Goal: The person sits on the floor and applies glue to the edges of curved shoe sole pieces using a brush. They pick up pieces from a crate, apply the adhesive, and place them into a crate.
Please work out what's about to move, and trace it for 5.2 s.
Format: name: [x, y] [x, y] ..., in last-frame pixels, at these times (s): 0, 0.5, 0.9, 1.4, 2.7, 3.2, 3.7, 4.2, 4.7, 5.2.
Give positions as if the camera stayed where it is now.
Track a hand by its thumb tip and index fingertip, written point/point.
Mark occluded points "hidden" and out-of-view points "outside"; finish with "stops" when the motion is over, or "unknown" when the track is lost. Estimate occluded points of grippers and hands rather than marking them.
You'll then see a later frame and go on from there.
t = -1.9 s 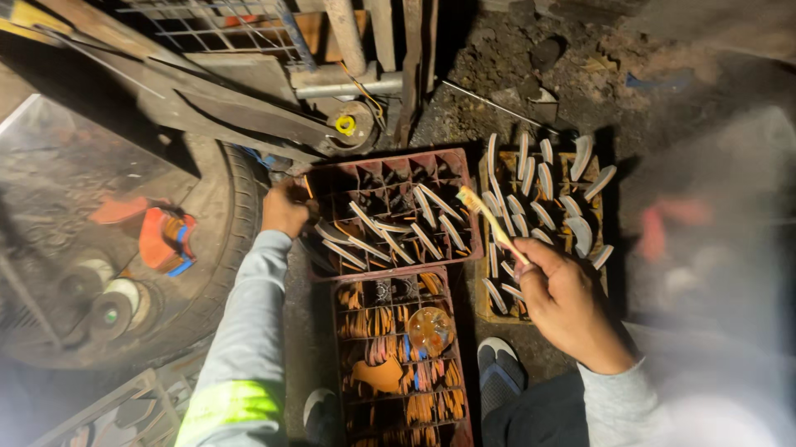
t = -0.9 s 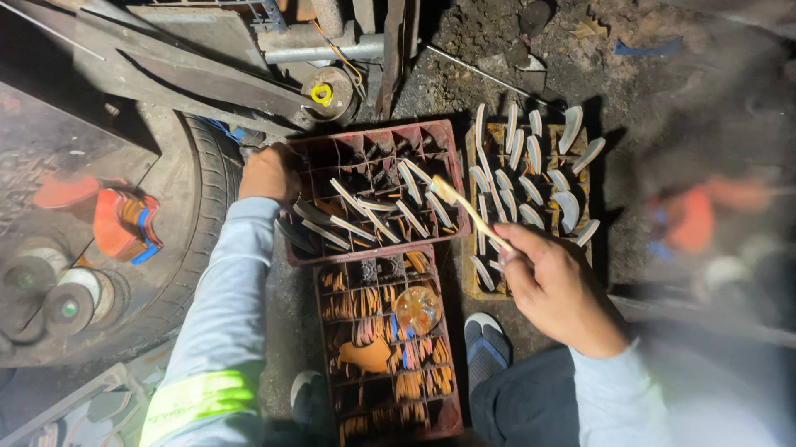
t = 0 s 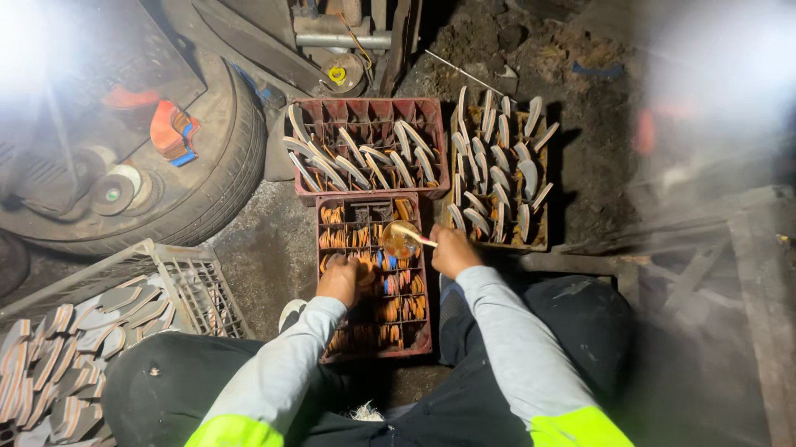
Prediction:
cream toothbrush with pink grip: [418, 237] [407, 240] [417, 249] [415, 245] [395, 258] [419, 243] [414, 239] [385, 261] [387, 254] [396, 252]
curved orange sole piece: [364, 273] [353, 263] [341, 257] [348, 262] [355, 263] [349, 260] [358, 262] [358, 261] [351, 256] [350, 257]
left hand: [352, 276]/[356, 261] [356, 285]/[349, 272] [343, 275]/[340, 258] [333, 262]/[349, 248] [340, 267]/[354, 246] [333, 264]/[347, 244] [342, 266]/[359, 249] [339, 264]/[355, 248] [334, 262]/[348, 242] [333, 261]/[345, 242]
right hand: [439, 247]/[432, 237] [432, 251]/[418, 238] [435, 247]/[433, 249] [435, 264]/[427, 256] [413, 268]/[408, 263] [429, 258]/[427, 253] [422, 258]/[418, 253] [408, 267]/[404, 260] [408, 266]/[404, 260] [416, 261]/[412, 257]

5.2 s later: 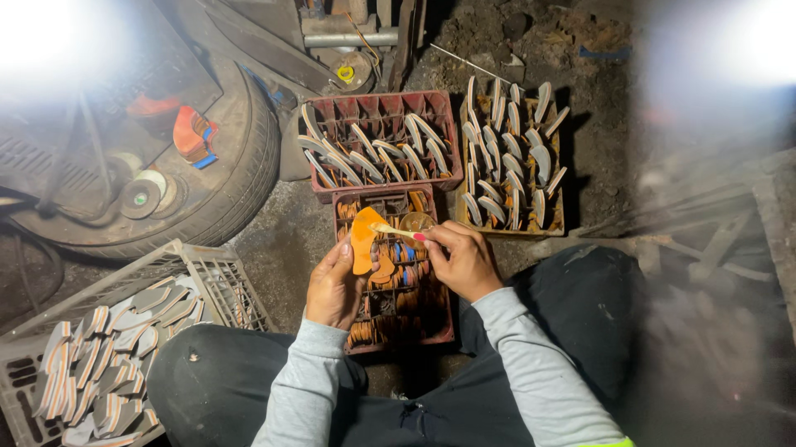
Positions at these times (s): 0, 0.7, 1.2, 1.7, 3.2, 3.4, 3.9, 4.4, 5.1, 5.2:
cream toothbrush with pink grip: [408, 233] [425, 233] [433, 235] [400, 243] [400, 238] [423, 224] [415, 225] [410, 209] stops
curved orange sole piece: [364, 238] [329, 226] [335, 226] [365, 230] [369, 230] [357, 229] [368, 230] [353, 238] [400, 257] [396, 258]
left hand: [347, 245]/[358, 227] [315, 240]/[326, 217] [324, 242]/[330, 222] [349, 248]/[362, 227] [352, 249]/[363, 227] [344, 247]/[355, 226] [355, 247]/[366, 227] [363, 255]/[340, 214] [393, 282]/[384, 240] [386, 281]/[380, 247]
right hand: [428, 241]/[424, 237] [443, 244]/[437, 237] [453, 238]/[449, 240] [428, 250]/[418, 240] [424, 244]/[419, 237] [436, 235]/[431, 227] [438, 231]/[433, 226] [413, 243]/[408, 245] [418, 236]/[418, 250] [422, 233]/[419, 244]

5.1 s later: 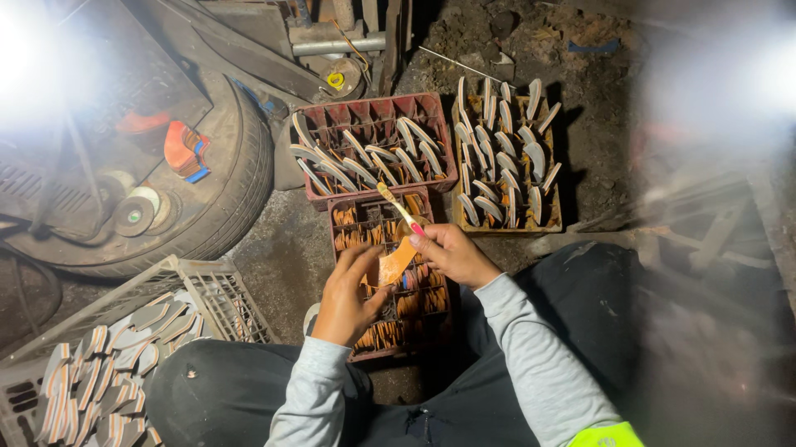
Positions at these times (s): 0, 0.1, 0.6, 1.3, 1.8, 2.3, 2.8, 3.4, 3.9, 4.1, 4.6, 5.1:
cream toothbrush with pink grip: [405, 215] [401, 217] [422, 237] [425, 237] [430, 228] [423, 242] [410, 266] [422, 247] [428, 240] [413, 257] [415, 257] [425, 246]
curved orange sole piece: [396, 262] [391, 263] [311, 238] [335, 242] [364, 253] [378, 257] [373, 255] [381, 258] [378, 252] [378, 251] [388, 252] [393, 257]
left hand: [389, 288]/[378, 245] [382, 287]/[374, 252] [323, 261]/[300, 241] [340, 268]/[319, 242] [362, 279]/[346, 254] [371, 284]/[359, 255] [374, 281]/[358, 255] [378, 282]/[365, 255] [380, 278]/[360, 253] [381, 277]/[361, 253] [382, 283]/[368, 255] [382, 287]/[373, 258]
right hand: [413, 239]/[413, 253] [416, 236]/[414, 247] [441, 250]/[436, 236] [441, 242]/[440, 240] [448, 249]/[441, 242] [439, 261]/[435, 256] [437, 268]/[434, 262] [438, 256]/[436, 250] [439, 256]/[438, 251] [433, 266]/[432, 261] [434, 266]/[433, 263] [443, 253]/[443, 251]

